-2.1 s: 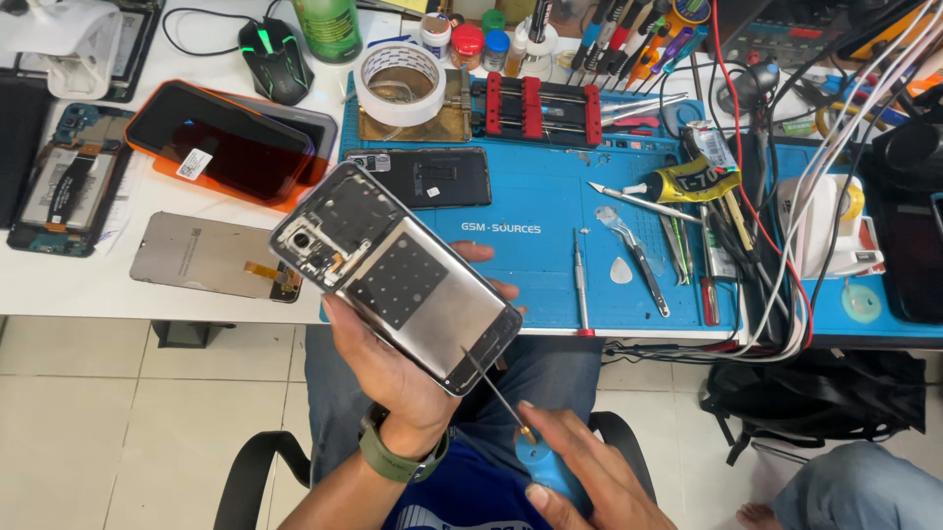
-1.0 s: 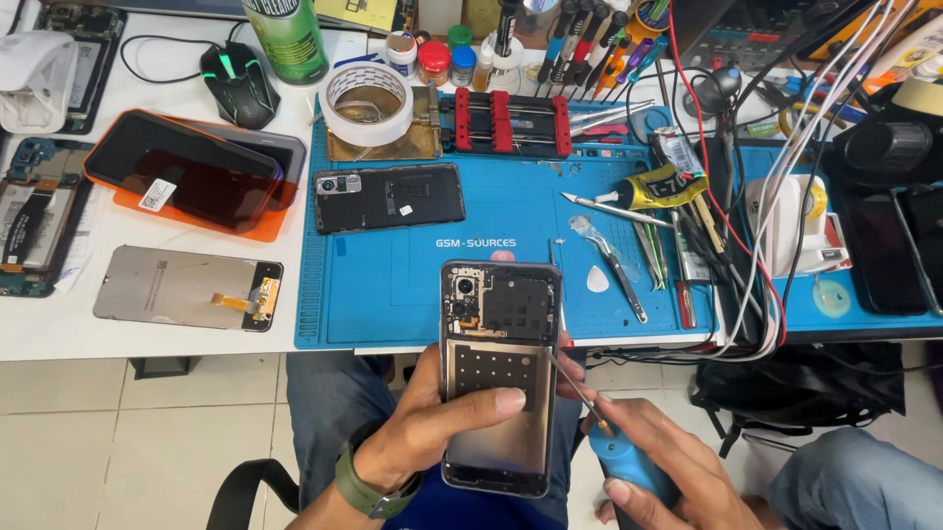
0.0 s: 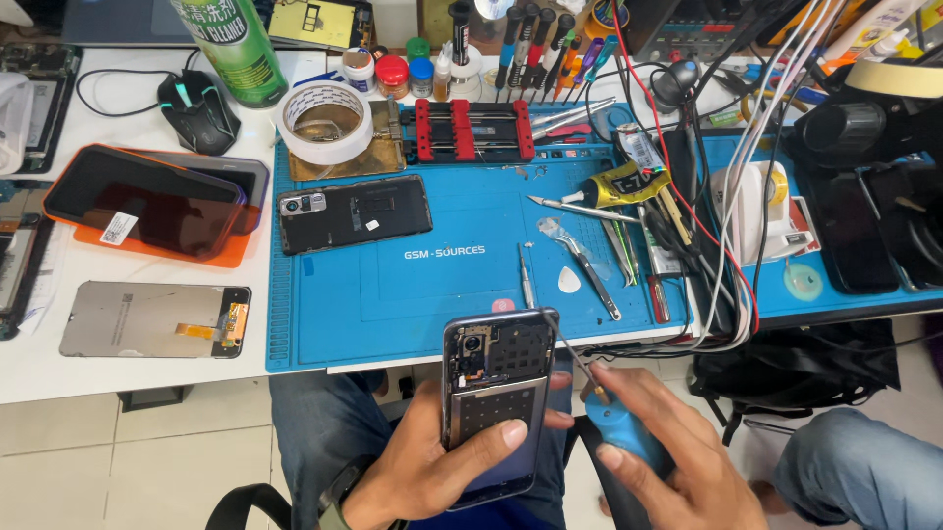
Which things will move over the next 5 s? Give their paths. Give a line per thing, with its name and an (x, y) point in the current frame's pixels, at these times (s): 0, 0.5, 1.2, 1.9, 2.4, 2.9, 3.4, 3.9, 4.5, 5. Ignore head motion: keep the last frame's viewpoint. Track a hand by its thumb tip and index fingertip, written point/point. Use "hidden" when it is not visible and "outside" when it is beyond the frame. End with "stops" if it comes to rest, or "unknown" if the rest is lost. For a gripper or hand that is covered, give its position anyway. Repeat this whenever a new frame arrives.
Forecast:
opened phone body with exposed internals: (497, 408) (489, 428) (491, 404) (478, 396) (444, 343) (453, 350) (441, 339) (405, 321) (342, 330) (304, 349)
blue rotary glue remover tool: (616, 424) (620, 437) (606, 418) (599, 415) (528, 461) (520, 447) (514, 455) (520, 480) (510, 492) outside
left hand: (523, 430)/(551, 373) (511, 459)/(549, 395) (513, 425)/(545, 373) (494, 416)/(535, 374) (356, 318)/(489, 300) (366, 325)/(507, 320) (359, 319)/(493, 304) (339, 306)/(433, 266) (274, 359)/(277, 282) (240, 395)/(232, 302)
right hand: (608, 455)/(598, 376) (612, 474)/(598, 388) (596, 453)/(589, 371) (585, 455)/(585, 363) (522, 493)/(511, 408) (517, 483)/(503, 395) (508, 489)/(490, 401) (514, 511)/(496, 431) (504, 521)/(489, 443) outside/(523, 499)

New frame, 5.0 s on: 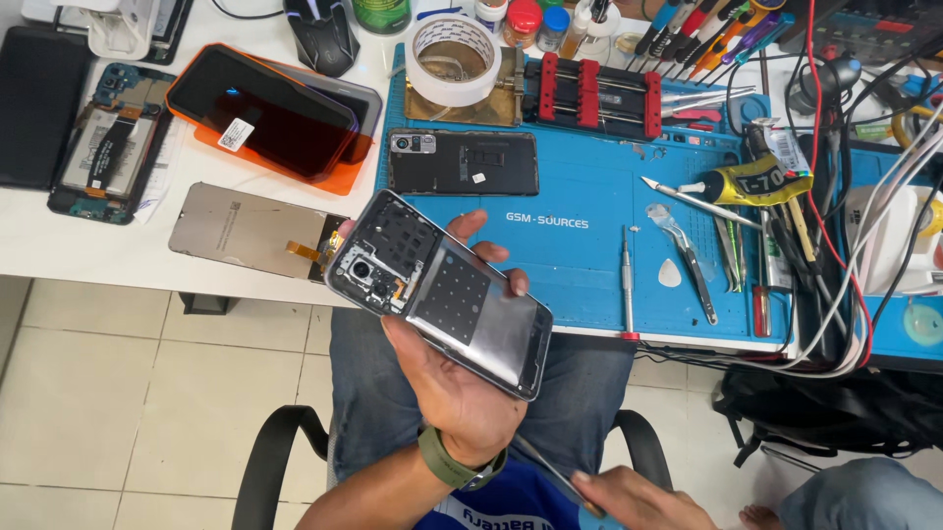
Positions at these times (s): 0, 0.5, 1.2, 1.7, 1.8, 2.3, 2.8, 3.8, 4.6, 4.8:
opened phone body with exposed internals: (441, 294) (431, 304) (428, 308) (440, 309) (442, 309) (448, 309) (439, 307) (407, 268) (413, 287) (443, 277)
blue rotary glue remover tool: (595, 517) (589, 493) (582, 486) (579, 482) (579, 482) (574, 476) (564, 473) (580, 465) (662, 346) (724, 338)
silver precision screwdriver with red cap: (628, 287) (628, 287) (628, 287) (628, 287) (628, 287) (628, 287) (628, 287) (628, 287) (628, 287) (684, 301)
left hand: (386, 329)/(370, 233) (384, 347)/(375, 242) (384, 330)/(398, 248) (395, 324)/(440, 254) (397, 322)/(438, 253) (405, 322)/(405, 239) (394, 322)/(421, 239) (325, 294)/(404, 203) (338, 284)/(411, 228) (369, 260)/(461, 225)
right hand: (592, 517)/(567, 479) (579, 519)/(567, 436) (573, 514)/(564, 434) (568, 509)/(560, 428) (567, 509)/(558, 429) (560, 504)/(553, 420) (555, 500)/(543, 420) (568, 491)/(564, 412) (641, 338)/(639, 279) (697, 319)/(706, 264)

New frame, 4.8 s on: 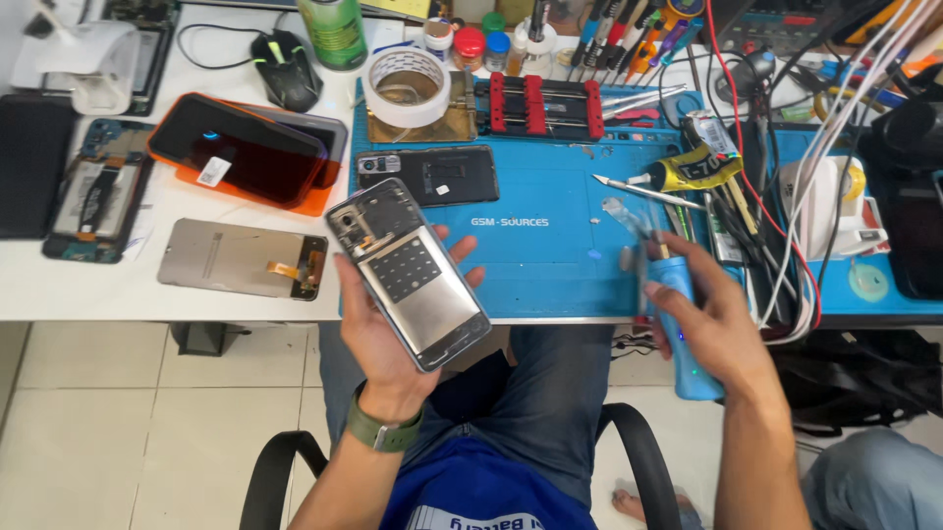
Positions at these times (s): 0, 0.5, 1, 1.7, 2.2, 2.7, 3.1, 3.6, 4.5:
opened phone body with exposed internals: (408, 275) (484, 246) (472, 271) (485, 255) stops
blue rotary glue remover tool: (679, 311) (615, 226) (687, 224) hidden hidden outside outside hidden hidden
silver precision screwdriver with red cap: (642, 283) (667, 287) (688, 291) (688, 291) (688, 291) (688, 291) (688, 291) (684, 268) (699, 280)
left hand: (340, 268)/(423, 230) (485, 264)/(427, 192) (454, 319)/(410, 241) (471, 308)/(421, 238) (469, 292)/(421, 231) (474, 300)/(423, 230) (476, 301)/(428, 238) (469, 301)/(424, 231) (462, 306)/(420, 227)
right hand: (653, 296)/(657, 246) (602, 239)/(622, 183) (674, 212)/(698, 164) unknown

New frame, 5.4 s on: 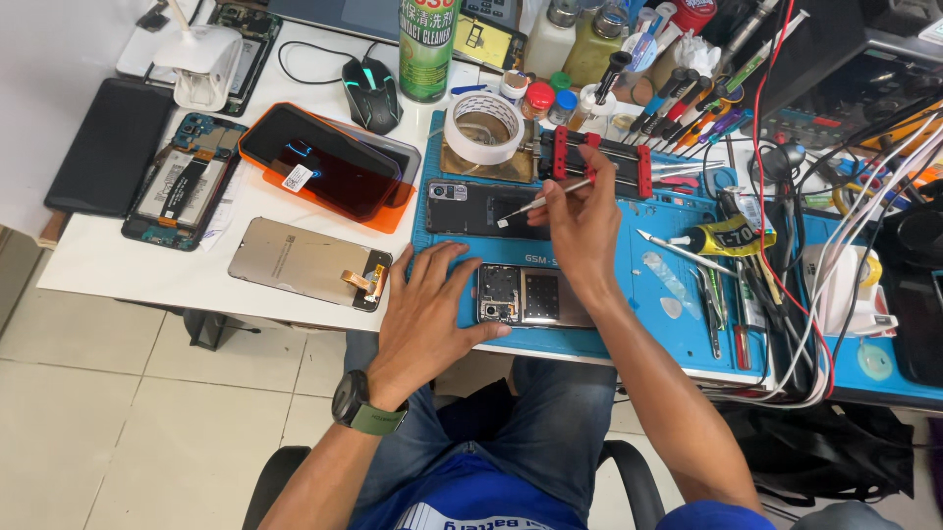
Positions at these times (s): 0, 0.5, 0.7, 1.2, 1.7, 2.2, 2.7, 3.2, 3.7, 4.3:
silver precision screwdriver with red cap: (551, 196) (575, 211) (604, 248) (603, 258) (531, 273) (523, 268) (521, 267) (504, 268) hidden hidden
left hand: (508, 340)/(480, 271) (518, 314)/(487, 262) (525, 287)/(518, 264) (534, 285)/(527, 282) (496, 298)/(486, 298) (482, 308)/(490, 305) (472, 316)/(490, 307) (479, 316)/(487, 307) (486, 313)/(493, 275) (491, 325)/(487, 283)
right hand: (557, 194)/(586, 160) (580, 206)/(613, 173) (613, 238)/(638, 219) (604, 250)/(639, 221) (513, 286)/(511, 247) (516, 285)/(506, 246) (512, 287)/(503, 247) (502, 289)/(497, 273) (517, 295)/(482, 251) (496, 293)/(475, 277)

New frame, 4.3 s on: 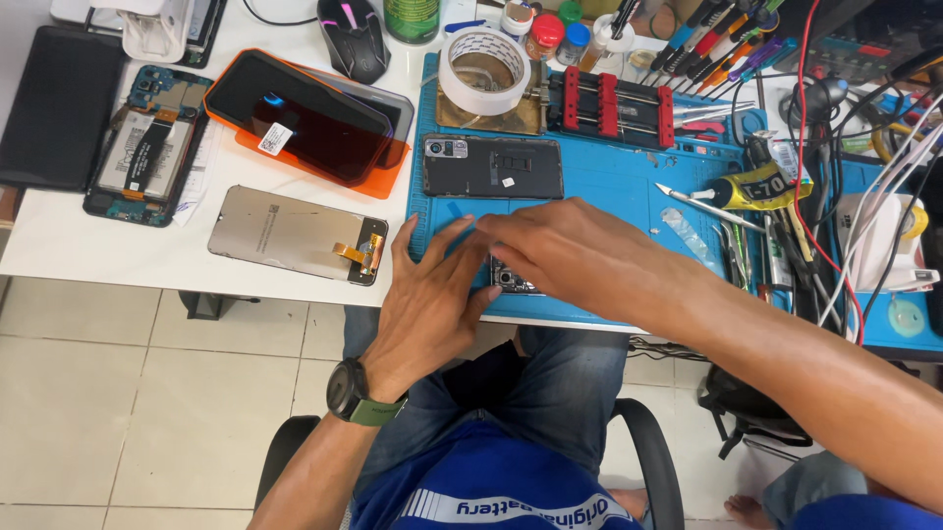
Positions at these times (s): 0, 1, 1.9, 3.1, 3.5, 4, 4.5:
opened phone body with exposed internals: (514, 275) (514, 275) (514, 275) (579, 259) (586, 257) (584, 254) (555, 250)
silver precision screwdriver with red cap: hidden hidden (607, 247) (545, 360) (561, 307) (533, 295) (676, 279)
left hand: (498, 295)/(493, 250) (501, 301)/(495, 239) (503, 309)/(492, 214) (511, 312)/(501, 235) (515, 309)/(506, 232) (511, 309)/(506, 232) (482, 309)/(475, 234)
right hand: (503, 263)/(479, 245) (507, 259)/(485, 239) (579, 259)/(563, 230) (539, 385)/(543, 374) (552, 331)/(551, 323) (530, 327)/(521, 318) (663, 301)/(684, 278)

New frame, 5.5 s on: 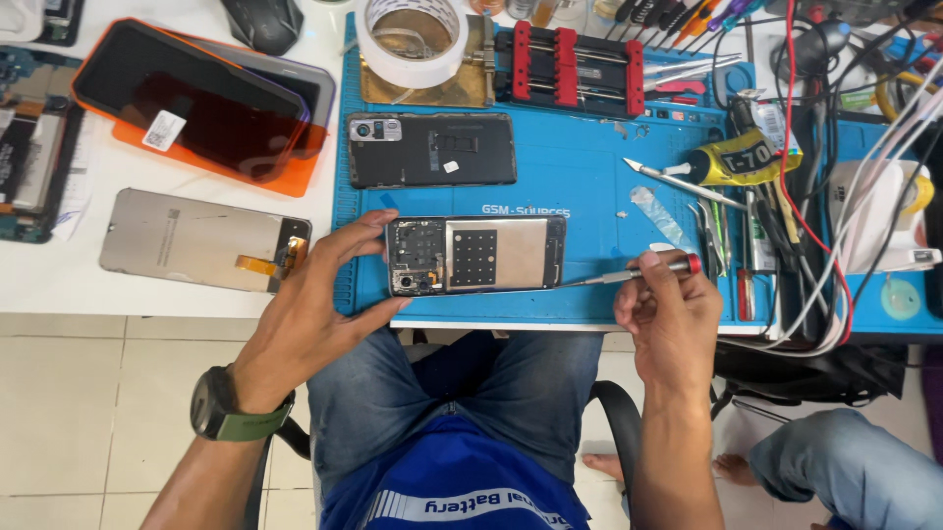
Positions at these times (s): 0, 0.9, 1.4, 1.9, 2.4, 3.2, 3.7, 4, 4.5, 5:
opened phone body with exposed internals: (476, 255) (462, 263) (516, 289) (526, 352) (520, 371) (491, 285) (479, 273) (464, 271) (508, 334) (529, 361)
silver precision screwdriver with red cap: (631, 274) (667, 204) (694, 231) stops
left hand: (405, 315)/(381, 233) (406, 322)/(383, 233) (487, 361)/(434, 221) (510, 371)/(504, 294) (506, 390)/(493, 307) (448, 265)/(523, 239) (427, 256)/(500, 218) (410, 264)/(482, 212) (481, 345)/(528, 299) (539, 407)/(564, 319)
right hand: (648, 261)/(638, 277) (655, 210)/(677, 180) (547, 319)/(559, 286) (526, 332)/(556, 255) (573, 276)/(564, 288) outside/(450, 509) outside/(427, 502) (455, 524)/(434, 469) (545, 316)/(590, 235) (575, 251)/(556, 272)

